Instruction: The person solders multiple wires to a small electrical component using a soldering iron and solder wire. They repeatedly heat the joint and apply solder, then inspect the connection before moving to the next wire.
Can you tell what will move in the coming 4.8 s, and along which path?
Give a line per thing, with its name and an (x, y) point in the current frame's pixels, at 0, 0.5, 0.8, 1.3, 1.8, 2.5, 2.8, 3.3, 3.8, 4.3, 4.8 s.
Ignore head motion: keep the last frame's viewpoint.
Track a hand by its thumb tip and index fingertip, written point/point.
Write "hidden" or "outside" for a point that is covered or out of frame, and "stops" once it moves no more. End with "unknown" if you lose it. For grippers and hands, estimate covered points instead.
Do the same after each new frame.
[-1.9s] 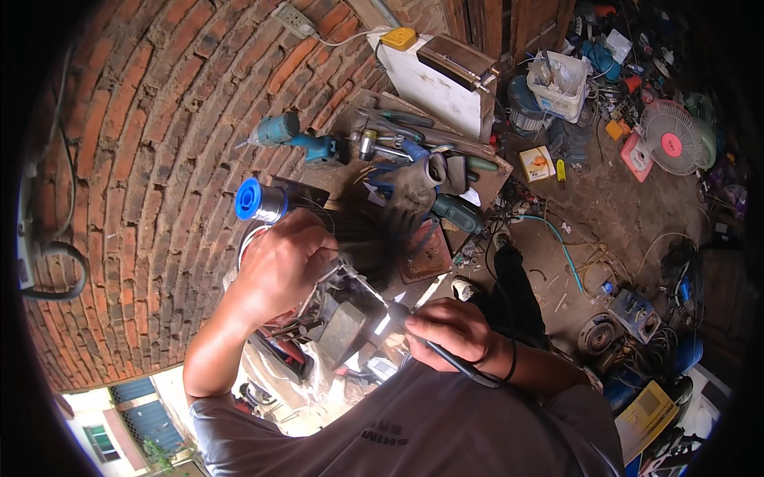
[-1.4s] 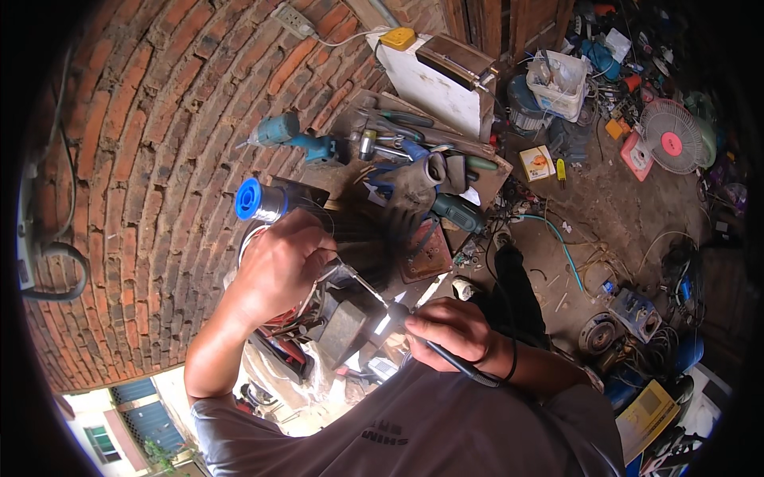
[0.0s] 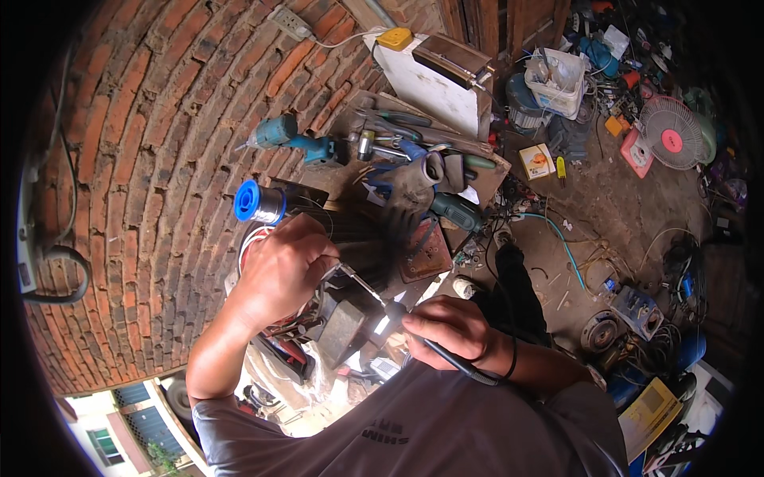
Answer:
black-handled soldering iron: (399, 314) (399, 314) (398, 314) (398, 318) (397, 318) (398, 317) (400, 315) (401, 313) (420, 306) (477, 247) (484, 182)
thin silver solder wire: (333, 258) (310, 245) (305, 247) (305, 249) (305, 250) (306, 251) (307, 250) (307, 249) (301, 238) (300, 223) (363, 282)
left hand: (325, 260)/(328, 256) (308, 248)/(309, 243) (302, 251)/(303, 246) (296, 254)/(301, 248) (302, 252)/(302, 247) (302, 255)/(304, 250) (302, 255)/(303, 250) (301, 252)/(303, 248) (299, 242)/(298, 237) (287, 219)/(287, 214) (398, 297)/(393, 315)
right hand: (412, 330)/(405, 316) (412, 330)/(404, 318) (411, 330)/(403, 317) (411, 332)/(403, 321) (411, 335)/(404, 323) (411, 333)/(404, 322) (413, 332)/(407, 318) (415, 330)/(409, 316) (435, 323)/(432, 307) (488, 274)/(492, 235) (502, 207)/(489, 164)

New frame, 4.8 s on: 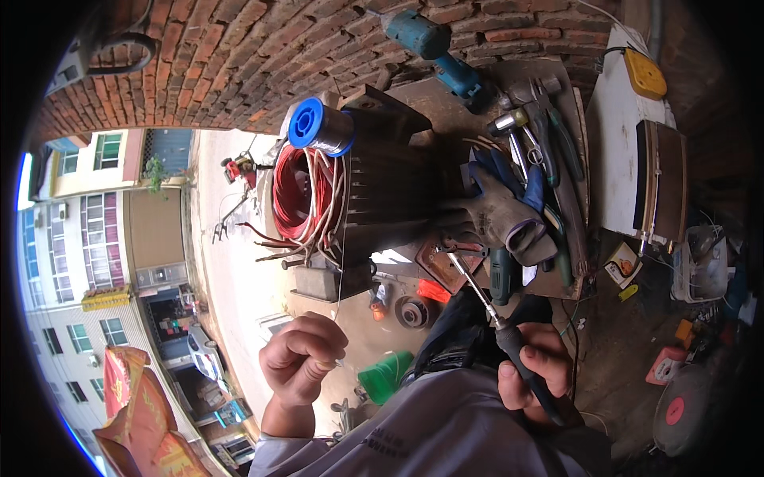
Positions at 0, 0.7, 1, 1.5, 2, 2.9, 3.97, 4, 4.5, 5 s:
black-handled soldering iron: (510, 340) (418, 286) (424, 278) (462, 260) (457, 288) (525, 270) (457, 257) (459, 256) (450, 267) (432, 272)
thin silver solder wire: (335, 315) (404, 300) (408, 298) (407, 283) (389, 273) (352, 272) (347, 285) stops
left hand: (335, 364)/(329, 358) (399, 321)/(406, 313) (405, 316)/(411, 302) (419, 310)/(426, 292) (432, 320)/(422, 310) (353, 288)/(342, 287) (349, 292)/(339, 292) stops
right hand: (496, 363)/(521, 351) (409, 323)/(400, 317) (419, 313)/(406, 311) (448, 306)/(449, 293) (449, 339)/(453, 318) (546, 314)/(556, 282) (463, 256)/(463, 241) (465, 254)/(463, 240) (456, 274)/(456, 255) (439, 287)/(436, 262)

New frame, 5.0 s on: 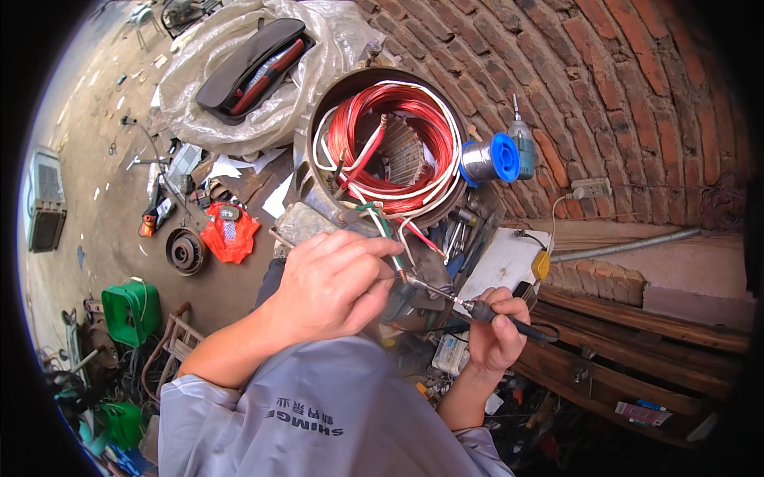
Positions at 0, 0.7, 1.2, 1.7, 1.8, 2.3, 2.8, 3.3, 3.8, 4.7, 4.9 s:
black-handled soldering iron: (482, 311) (482, 311) (481, 311) (479, 310) (479, 309) (482, 310) (472, 293) (459, 292) (450, 297) (438, 311) (439, 312)
left hand: (382, 282)/(379, 278) (382, 284)/(378, 276) (381, 287)/(384, 277) (382, 287)/(385, 273) (374, 281)/(377, 261) (353, 340)/(348, 330) (373, 277)/(373, 264) (391, 262)/(399, 251) (414, 357)/(426, 337) (425, 161)/(420, 153) (436, 162)/(430, 152)
right hand: (497, 324)/(495, 309) (497, 323)/(494, 308) (496, 323)/(493, 308) (493, 321)/(491, 307) (493, 321)/(491, 307) (493, 324)/(492, 306) (480, 299)/(481, 287) (465, 298)/(466, 288) (450, 302)/(451, 293) (428, 317)/(436, 308) (432, 319)/(439, 310)

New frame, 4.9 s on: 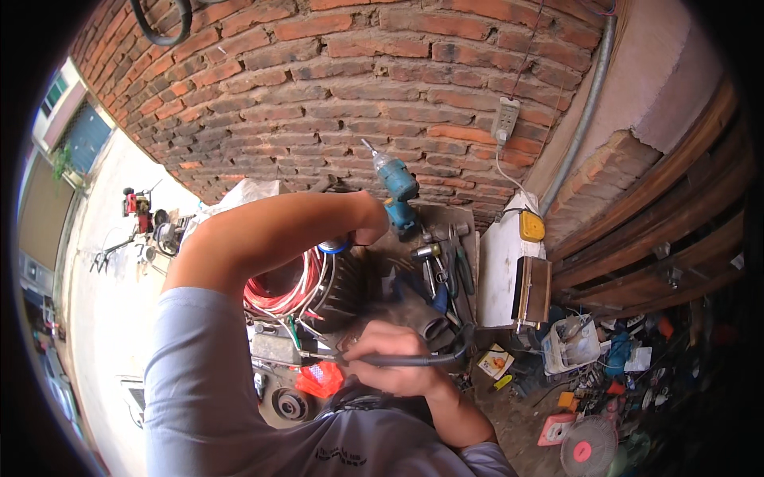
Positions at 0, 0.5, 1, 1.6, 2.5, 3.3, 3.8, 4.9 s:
black-handled soldering iron: (356, 358) (359, 355) (360, 353) (366, 349) (383, 347) (393, 342) (395, 341) (401, 338)
thin silver solder wire: hidden (327, 217) (301, 93) (286, 214) (296, 378) (300, 365) (305, 366) (319, 363)
left hand: (355, 240)/(351, 236) (322, 220)/(327, 220) (276, 32)/(288, 34) (70, 167)/(83, 142) (281, 375)/(291, 374) (303, 377)/(295, 369) (310, 369)/(296, 369) (327, 375)/(308, 374)
right hand: (354, 365)/(350, 356) (355, 363)/(351, 355) (360, 356)/(357, 350) (369, 352)/(367, 345) (393, 352)/(386, 341) (402, 351)/(403, 335) (404, 349)/(403, 334) (409, 343)/(409, 329)

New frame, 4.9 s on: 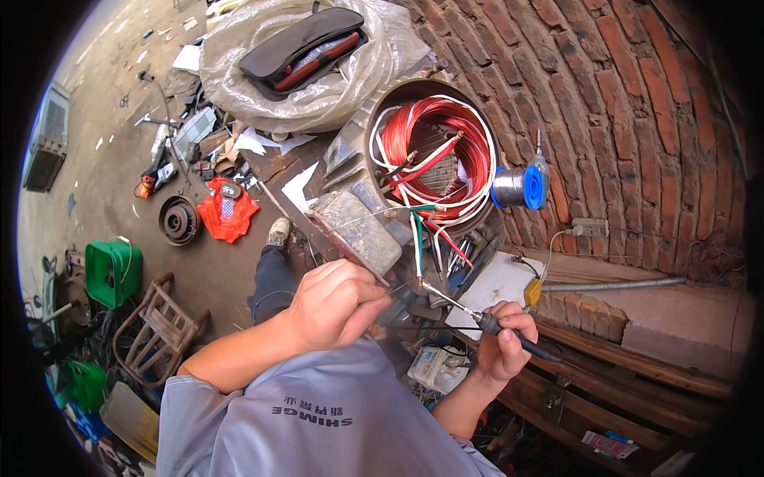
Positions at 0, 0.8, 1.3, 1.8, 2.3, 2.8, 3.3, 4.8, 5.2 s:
left hand: (384, 302)/(376, 294) (387, 303)/(382, 294) (389, 305)/(383, 297) (393, 303)/(381, 298) (396, 302)/(387, 298) (370, 304)/(366, 295) (377, 299)/(380, 289) (386, 295)/(390, 287) (371, 301)/(393, 286)
right hand: (503, 336)/(501, 321) (497, 343)/(499, 326) (496, 345)/(499, 328) (496, 346)/(497, 329) (494, 347)/(496, 330) (485, 350)/(494, 333) (499, 345)/(500, 326) (491, 351)/(497, 328) (492, 350)/(497, 328)

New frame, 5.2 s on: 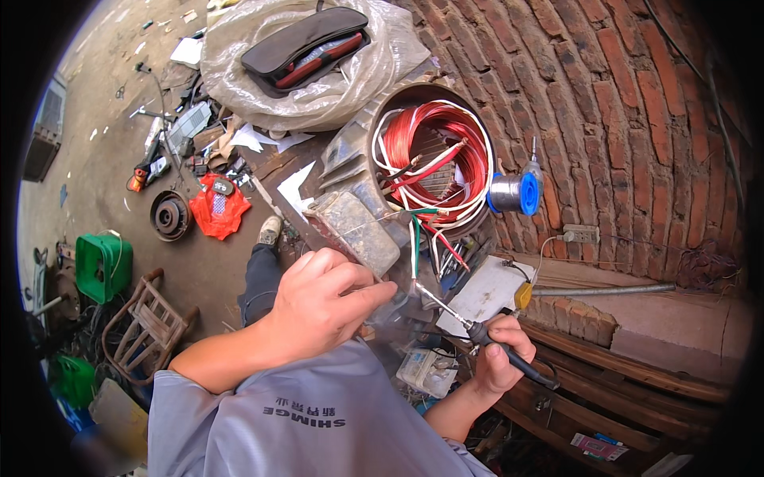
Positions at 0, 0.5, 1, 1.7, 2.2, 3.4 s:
thin silver solder wire: (396, 290) (375, 294) (385, 301) (377, 286) (382, 285) (396, 287)
left hand: (367, 302)/(390, 288) (351, 300)/(359, 290) (362, 307)/(374, 291) (364, 299)/(358, 287) (368, 292)/(363, 287) (382, 296)/(376, 288)

